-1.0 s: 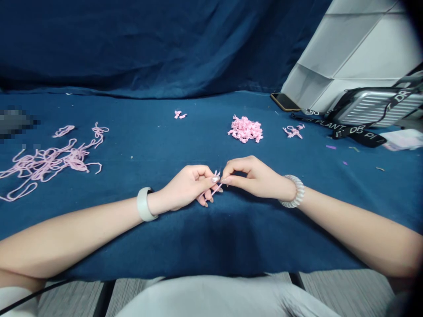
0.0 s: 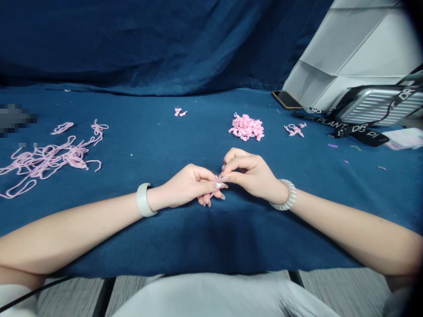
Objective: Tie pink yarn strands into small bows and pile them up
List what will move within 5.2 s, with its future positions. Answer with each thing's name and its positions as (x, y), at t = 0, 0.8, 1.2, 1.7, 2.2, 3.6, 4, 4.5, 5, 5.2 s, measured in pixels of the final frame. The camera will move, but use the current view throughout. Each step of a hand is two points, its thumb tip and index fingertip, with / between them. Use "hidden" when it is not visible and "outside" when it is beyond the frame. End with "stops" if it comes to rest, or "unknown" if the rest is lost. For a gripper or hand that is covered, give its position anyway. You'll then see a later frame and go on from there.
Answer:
short pink yarn strand: (217, 183) (219, 180) (219, 178) (219, 179) (218, 176) (220, 172) (220, 170) (219, 165) (222, 173) (222, 178)
left hand: (225, 185)/(224, 191) (225, 183)/(222, 190) (225, 181)/(223, 189) (226, 184)/(220, 191) (224, 181)/(224, 181) (228, 178)/(214, 182) (224, 179)/(221, 182) (217, 174)/(215, 177) (215, 182)/(216, 187) (216, 192)/(216, 195)
right hand: (219, 178)/(222, 180) (218, 174)/(224, 181) (218, 170)/(222, 178) (218, 182)/(206, 177) (216, 169)/(218, 173) (220, 162)/(223, 169) (222, 158)/(226, 166) (227, 152)/(228, 160) (223, 155)/(227, 164) (219, 161)/(223, 169)

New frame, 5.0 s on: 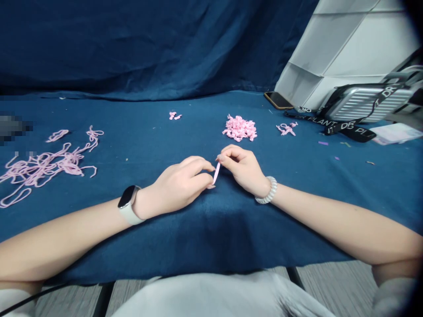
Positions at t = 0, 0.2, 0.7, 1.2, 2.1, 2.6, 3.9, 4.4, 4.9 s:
short pink yarn strand: (216, 173) (216, 179) (214, 174) (209, 163) (205, 159) (206, 163) (210, 174) (210, 177) (208, 173)
left hand: (209, 183)/(210, 187) (211, 193)/(212, 196) (213, 179)/(214, 184) (212, 172)/(211, 169) (208, 164)/(206, 164) (208, 164)/(208, 162) (216, 181)/(211, 181) (213, 175)/(207, 178) (210, 170)/(205, 172)
right hand: (216, 156)/(220, 165) (212, 162)/(217, 170) (210, 165)/(214, 172) (210, 162)/(215, 170) (210, 162)/(215, 169) (211, 162)/(214, 168) (209, 163)/(211, 166) (205, 170)/(212, 186) (209, 172)/(213, 178)

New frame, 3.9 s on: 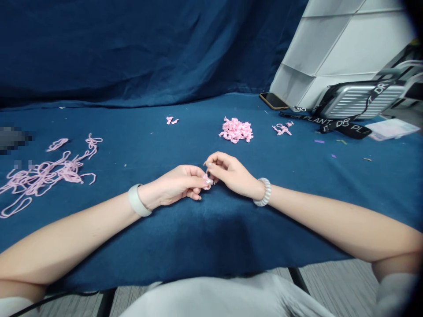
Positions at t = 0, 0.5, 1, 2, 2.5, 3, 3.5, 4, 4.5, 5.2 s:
short pink yarn strand: (207, 177) (206, 179) (205, 175) (205, 176) (205, 172) (204, 172) (203, 174) (205, 176) (206, 177) (212, 189)
left hand: (213, 183)/(208, 183) (209, 178)/(204, 180) (207, 173)/(202, 175) (208, 173)/(204, 175) (207, 171)/(201, 173) (207, 169)/(202, 172) (205, 171)/(201, 175) (208, 173)/(202, 178) stops
right hand: (205, 166)/(208, 168) (202, 173)/(210, 188) (206, 175)/(210, 181) (207, 169)/(211, 177) (204, 167)/(211, 176) (207, 178)/(208, 182) (210, 186)/(212, 188) (209, 177)/(212, 178) (210, 179)/(212, 179) (217, 190)/(214, 194)

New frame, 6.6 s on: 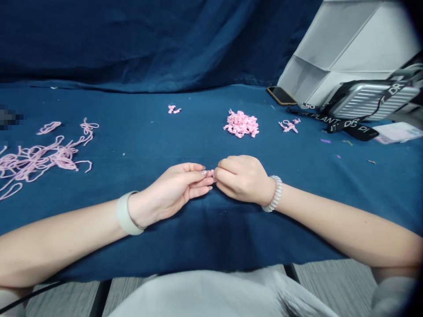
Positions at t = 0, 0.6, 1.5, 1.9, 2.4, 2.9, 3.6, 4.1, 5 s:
left hand: (206, 174)/(206, 171) (214, 173)/(216, 170) (211, 176)/(212, 175) (209, 178)/(214, 178) (209, 177)/(208, 180) (205, 175)/(206, 178) (208, 178)/(207, 176) (206, 176)/(207, 179) (206, 177)/(205, 181)
right hand: (216, 176)/(222, 180) (215, 170)/(216, 174) (212, 175)/(215, 177) (213, 178)/(215, 180) (215, 179)/(217, 181) (209, 179)/(212, 182) stops

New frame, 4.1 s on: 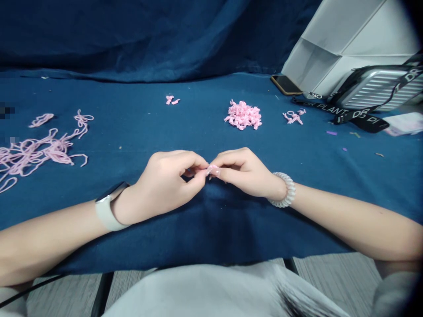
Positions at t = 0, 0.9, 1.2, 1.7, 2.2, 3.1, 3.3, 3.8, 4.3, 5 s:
short pink yarn strand: (212, 169) (212, 168) (213, 170) (213, 175) (212, 176) (209, 174) (210, 173) (206, 167) (206, 170) (204, 165)
left hand: (205, 170)/(207, 173) (206, 171)/(205, 175) (205, 172)/(205, 174) (203, 174)/(206, 178) (202, 174)/(205, 178) (202, 170)/(204, 173) (202, 170)/(204, 174) (200, 167)/(202, 169) (207, 169)/(206, 166) (199, 159)/(199, 165)

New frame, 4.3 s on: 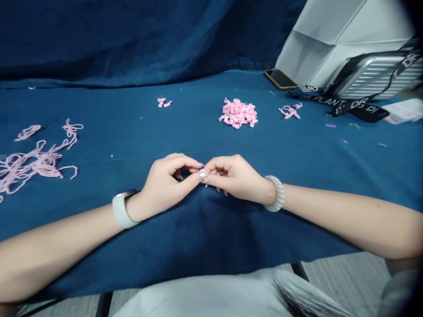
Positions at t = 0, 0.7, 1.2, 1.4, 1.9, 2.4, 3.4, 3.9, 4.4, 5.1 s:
short pink yarn strand: (202, 174) (200, 169) (201, 171) (202, 172) (202, 171) (202, 171) (201, 167) (203, 166) (202, 165) (207, 167)
left hand: (203, 173)/(203, 170) (194, 164)/(194, 169) (198, 168)/(197, 174) (198, 169)/(197, 174) (201, 167)/(199, 175) (201, 166)/(197, 175) (197, 160)/(197, 169) (199, 162)/(200, 167) (198, 162)/(199, 168) (202, 166)/(198, 178)
right hand: (201, 179)/(204, 181) (201, 175)/(206, 179) (202, 177)/(209, 182) (202, 182)/(204, 170) (200, 180)/(206, 174) (201, 177)/(205, 173) (199, 183)/(206, 171) (202, 170)/(204, 176) (205, 166)/(209, 178) (202, 177)/(205, 165)

